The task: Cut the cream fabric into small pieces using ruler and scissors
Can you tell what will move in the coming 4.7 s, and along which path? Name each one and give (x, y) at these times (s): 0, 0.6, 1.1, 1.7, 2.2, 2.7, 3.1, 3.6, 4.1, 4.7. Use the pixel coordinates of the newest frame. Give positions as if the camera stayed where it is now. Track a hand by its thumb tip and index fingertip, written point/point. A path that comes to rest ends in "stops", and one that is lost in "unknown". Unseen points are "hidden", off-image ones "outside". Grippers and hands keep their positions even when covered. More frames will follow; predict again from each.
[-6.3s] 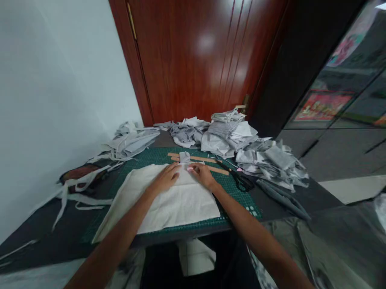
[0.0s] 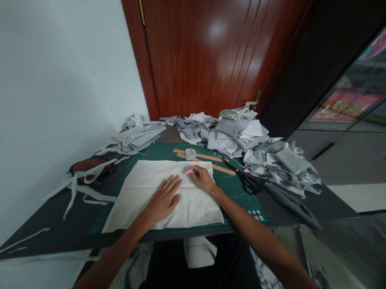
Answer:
cream fabric sheet: (168, 193) (172, 193) (175, 191) (172, 198) (170, 199) (170, 199) (170, 199) (170, 199) (170, 199) (171, 208)
pink tailor's chalk: (189, 173) (198, 164) (205, 161) (200, 166) (213, 155) (213, 155) (210, 156) (214, 153) (221, 151) (221, 151)
left hand: (178, 195)/(182, 182) (185, 182)/(189, 174) (188, 174)/(195, 168) (183, 184)/(180, 172) unknown
right hand: (188, 170)/(187, 172) (197, 162)/(195, 164) (203, 159)/(202, 161) (198, 168)/(196, 171) (210, 155)/(210, 156) (208, 155)/(210, 157) (208, 156)/(207, 157) (211, 152)/(212, 154) (220, 149)/(219, 151) (223, 148)/(222, 151)

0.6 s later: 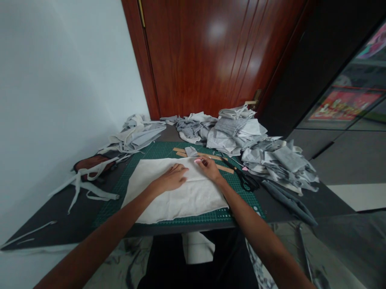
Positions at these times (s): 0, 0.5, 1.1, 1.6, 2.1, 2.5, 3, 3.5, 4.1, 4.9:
cream fabric sheet: (173, 189) (175, 188) (172, 194) (171, 196) (171, 196) (171, 196) (171, 196) (171, 196) (171, 204) (176, 195)
pink tailor's chalk: (198, 161) (204, 158) (199, 164) (212, 153) (212, 153) (209, 154) (213, 151) (220, 149) (220, 149) (208, 154)
left hand: (185, 179)/(189, 172) (188, 171)/(194, 165) (183, 181)/(180, 169) unknown
right hand: (196, 160)/(195, 162) (202, 157)/(201, 159) (197, 166)/(196, 168) (209, 153)/(209, 154) (208, 153)/(209, 155) (207, 153)/(206, 155) (210, 150)/(211, 152) (219, 147)/(218, 149) (221, 146)/(221, 149) (207, 154)/(206, 156)

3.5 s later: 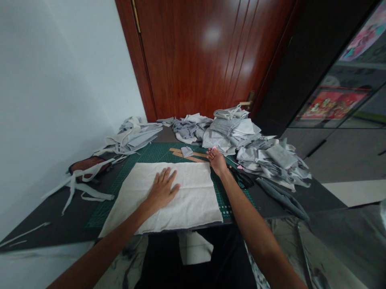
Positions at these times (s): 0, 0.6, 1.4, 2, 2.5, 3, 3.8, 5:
cream fabric sheet: (165, 196) (166, 204) (171, 195) (178, 181) (178, 177) (177, 175) stops
pink tailor's chalk: (214, 149) (214, 149) (203, 154) (200, 160) (202, 157) (194, 162) (180, 177) (185, 176)
left hand: (177, 185)/(175, 172) (174, 193)/(175, 179) (170, 177)/(174, 167) (181, 164)/(187, 155) (183, 167)/(188, 165) (181, 174)/(184, 166) (178, 174)/(182, 164) (181, 175)/(182, 164)
right hand: (213, 147)/(213, 149) (216, 146)/(215, 149) (201, 154)/(200, 156) (199, 159)/(197, 161) (201, 158)/(200, 158) (193, 162)/(192, 164) (178, 180)/(179, 179) (184, 177)/(184, 178)

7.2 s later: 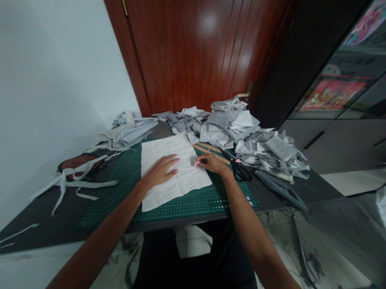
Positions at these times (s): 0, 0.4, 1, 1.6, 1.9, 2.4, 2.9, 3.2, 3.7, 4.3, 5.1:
cream fabric sheet: (171, 169) (171, 169) (171, 169) (171, 169) (171, 169) (170, 168) (155, 166) (154, 164) (153, 165) (166, 171) (158, 178)
pink tailor's chalk: (197, 164) (191, 168) (199, 165) (205, 163) (205, 163) (205, 157) (205, 156) (205, 154) (206, 153) (209, 149) (205, 152)
left hand: (178, 170)/(180, 160) (182, 177)/(185, 165) (182, 177)/(185, 166) (182, 177)/(185, 166) (180, 173)/(184, 166) (167, 169)/(172, 160) (157, 170)/(155, 160) (158, 168)/(150, 160) (138, 187)/(145, 176) (184, 198)/(191, 186) (156, 178)/(158, 167)
right hand: (195, 165)/(195, 166) (190, 169)/(190, 170) (199, 166)/(198, 167) (203, 164)/(203, 165) (204, 164)/(204, 165) (204, 157)/(203, 158) (203, 155)/(203, 157) (204, 154)/(204, 155) (204, 152)/(204, 154) (208, 149)/(207, 151) (203, 151)/(203, 152)

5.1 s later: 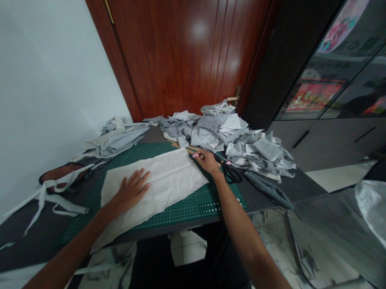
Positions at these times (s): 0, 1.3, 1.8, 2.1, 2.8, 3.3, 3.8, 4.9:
cream fabric sheet: (148, 185) (145, 204) (149, 203) (164, 199) stops
pink tailor's chalk: (195, 156) (178, 172) (184, 169) (188, 163) (167, 166) (168, 168) (167, 167) (173, 166)
left hand: (146, 185)/(148, 174) (165, 173)/(167, 160) (164, 172)/(160, 157) (167, 173)/(158, 161) (158, 168)/(169, 163) stops
right hand: (194, 155)/(194, 157) (175, 174)/(177, 175) (182, 171)/(184, 172) (184, 162)/(186, 165) (165, 167)/(166, 168) (166, 168)/(165, 170) (166, 169)/(165, 170) (172, 167)/(171, 168)

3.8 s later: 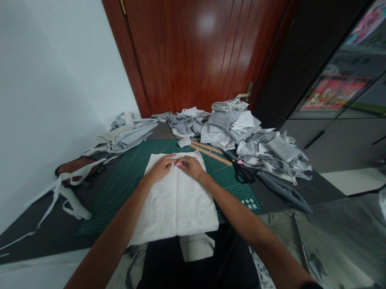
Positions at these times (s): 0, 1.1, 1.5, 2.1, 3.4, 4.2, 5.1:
pink tailor's chalk: (178, 164) (184, 163) (186, 163) (189, 163) (197, 162) (205, 161) (208, 155)
right hand: (177, 165)/(176, 166) (183, 164)/(182, 165) (185, 164)/(184, 164) (188, 163)/(188, 164) (196, 162)/(196, 162) (203, 162)/(203, 162) (207, 155)/(207, 155)

